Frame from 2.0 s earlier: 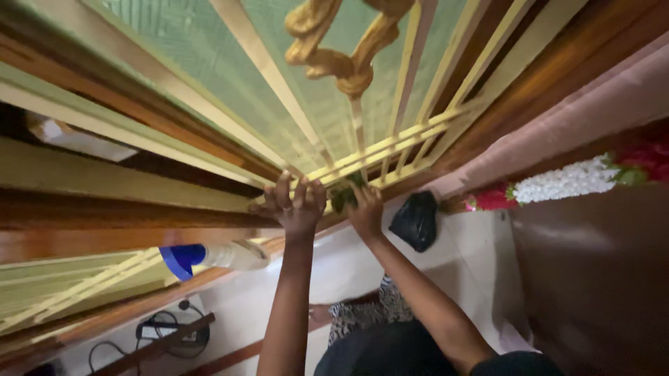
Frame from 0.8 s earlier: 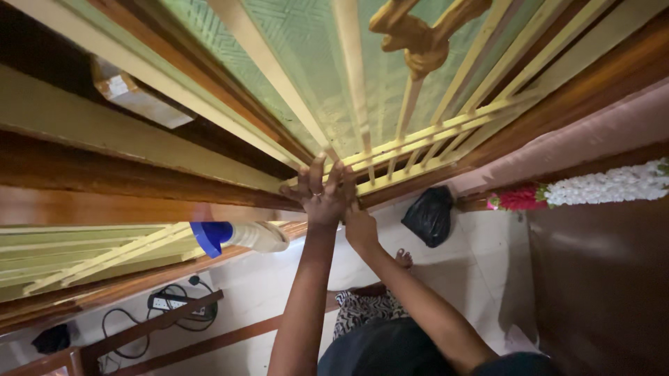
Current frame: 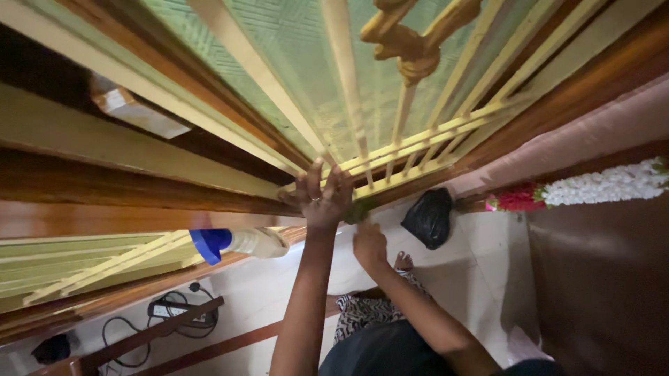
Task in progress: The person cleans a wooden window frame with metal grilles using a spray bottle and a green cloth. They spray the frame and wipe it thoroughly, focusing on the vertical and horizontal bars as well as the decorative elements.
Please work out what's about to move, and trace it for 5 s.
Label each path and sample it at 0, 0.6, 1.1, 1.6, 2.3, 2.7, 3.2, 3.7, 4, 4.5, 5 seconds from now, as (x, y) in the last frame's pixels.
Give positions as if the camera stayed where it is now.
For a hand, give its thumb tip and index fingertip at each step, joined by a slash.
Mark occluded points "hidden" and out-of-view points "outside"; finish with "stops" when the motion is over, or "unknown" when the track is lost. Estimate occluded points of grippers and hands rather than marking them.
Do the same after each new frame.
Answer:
green cloth: (359, 211) (368, 194) (380, 189) (390, 202) (393, 178) (431, 183) (399, 186) (401, 186) (425, 177) (439, 177) (441, 180)
left hand: (345, 171)/(337, 168) (343, 171)/(335, 168) (336, 173)/(329, 172) (336, 175)/(328, 174) (335, 175)/(326, 176) (331, 176)/(321, 172) (330, 175)/(321, 173) (321, 177)/(312, 174) (320, 172)/(311, 171) (318, 173)/(308, 172) (316, 178)/(305, 177)
right hand: (358, 233)/(359, 212) (359, 220)/(360, 193) (372, 217)/(377, 198) (390, 213)/(397, 196) (395, 191)/(399, 168) (427, 198)/(434, 173) (409, 189)/(414, 164) (408, 193)/(410, 169) (431, 192)/(436, 162) (427, 189)/(435, 181) (413, 196)/(430, 177)

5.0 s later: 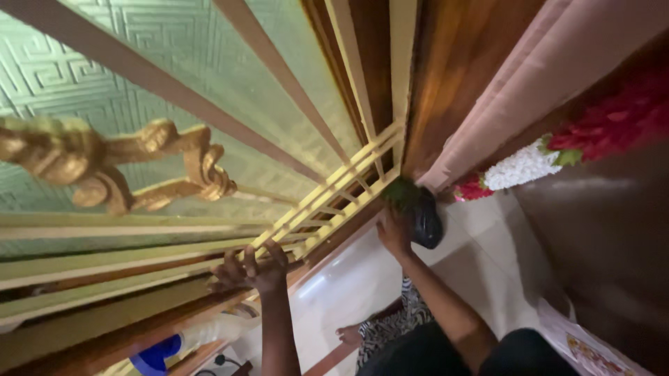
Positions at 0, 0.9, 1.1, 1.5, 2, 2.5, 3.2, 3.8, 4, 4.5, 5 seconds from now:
green cloth: (399, 194) (406, 185) (404, 188) (395, 192) (389, 198) (382, 201) (439, 93) hidden hidden hidden hidden
left hand: (265, 241)/(249, 247) (265, 245)/(251, 250) (267, 245)/(252, 250) (275, 242)/(257, 245) (273, 240)/(258, 245) (269, 241)/(255, 246) (324, 223)/(292, 243) unknown
right hand: (378, 218)/(388, 195) (399, 200)/(402, 195) (384, 206)/(388, 204) (386, 204)/(389, 203) (379, 207)/(379, 198) (378, 212)/(378, 202) (448, 129)/(466, 96) unknown

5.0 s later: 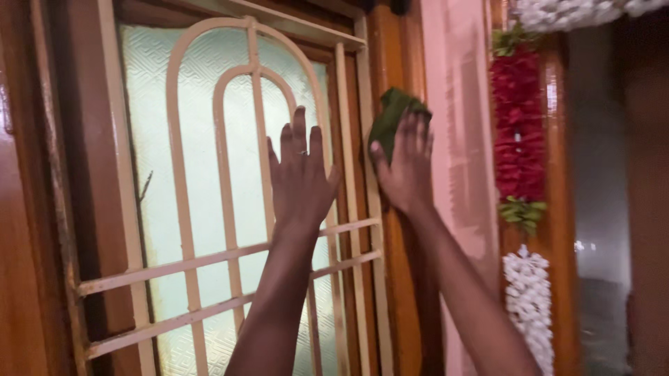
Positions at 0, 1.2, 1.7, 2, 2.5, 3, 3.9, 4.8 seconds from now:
green cloth: (397, 121) (416, 327) outside (425, 353) (439, 306) outside (432, 107) (417, 25)
left hand: (338, 165)/(312, 128) outside/(378, 375) outside outside outside outside (387, 163)/(383, 148) (401, 100)/(391, 70)
right hand: (374, 144)/(408, 111) (392, 341)/(426, 325) outside (402, 371)/(429, 354) (425, 317)/(455, 304) outside (423, 112)/(448, 98) (420, 7)/outside

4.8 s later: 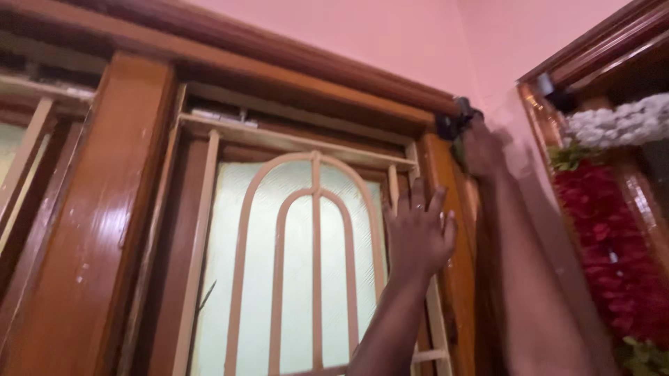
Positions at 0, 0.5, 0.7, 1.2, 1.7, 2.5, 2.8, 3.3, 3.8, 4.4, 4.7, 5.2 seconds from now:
green cloth: (463, 146) (472, 172) (479, 224) outside outside hidden hidden hidden hidden hidden hidden hidden
left hand: (451, 215)/(438, 187) (450, 222)/(441, 191) (456, 248)/(442, 216) outside outside unknown
right hand: (463, 132)/(463, 115) (461, 187)/(478, 173) (468, 246)/(487, 222) outside outside unknown

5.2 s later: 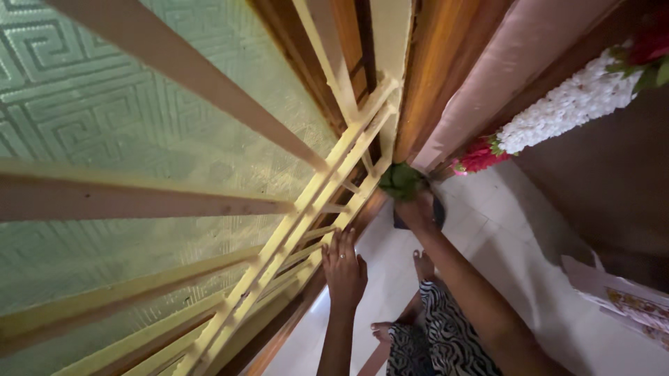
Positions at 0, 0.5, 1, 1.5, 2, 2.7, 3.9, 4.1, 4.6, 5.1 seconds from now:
green cloth: (401, 182) (391, 197) (399, 190) (380, 201) (393, 190) (366, 221) (361, 370) (370, 366) (380, 319) (313, 297)
left hand: (358, 257)/(351, 230) (355, 261)/(356, 245) (355, 256)/(355, 247) (357, 254)/(356, 246) (356, 253)/(356, 248) (365, 309)/(364, 300) (344, 375)/(343, 346) outside/(352, 351) (393, 359)/(367, 333) (340, 369)/(334, 357)
right hand: (396, 190)/(395, 180) (391, 202)/(391, 190) (402, 196)/(404, 184) (386, 210)/(389, 199) (394, 207)/(396, 194) (361, 239)/(364, 231) (383, 366)/(358, 351) (386, 357)/(368, 351) (386, 310)/(380, 295) (315, 295)/(315, 284)

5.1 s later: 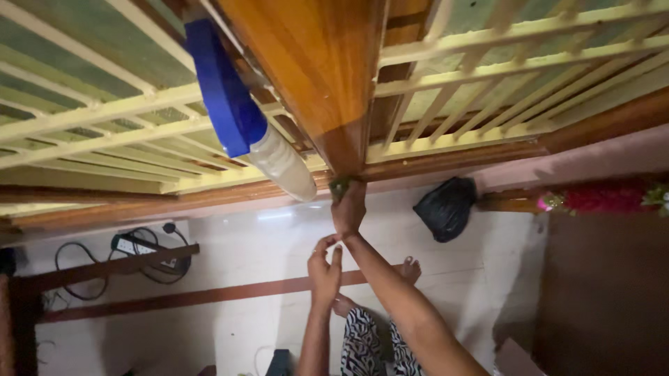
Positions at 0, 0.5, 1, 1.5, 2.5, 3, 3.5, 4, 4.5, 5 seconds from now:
green cloth: (341, 188) (483, 167) (412, 174) (546, 159) (306, 188) (293, 188) (173, 205) (211, 192) (123, 206) (109, 212)
left hand: (338, 247)/(339, 236) (338, 250)/(340, 246) (348, 232)/(352, 231) (395, 204)/(400, 202) (246, 256)/(249, 248) (208, 261)/(210, 254) (110, 262)/(102, 256) (70, 274)/(66, 261) (76, 279)/(62, 270) (77, 283)/(60, 271)
right hand: (343, 189)/(352, 181) (476, 163)/(493, 155) (402, 187)/(398, 176) (527, 165)/(542, 152) (299, 202)/(288, 193) (278, 199)/(271, 188) (189, 194)/(175, 192) (224, 211)/(214, 202) (147, 214)/(137, 208) (136, 217)/(115, 214)

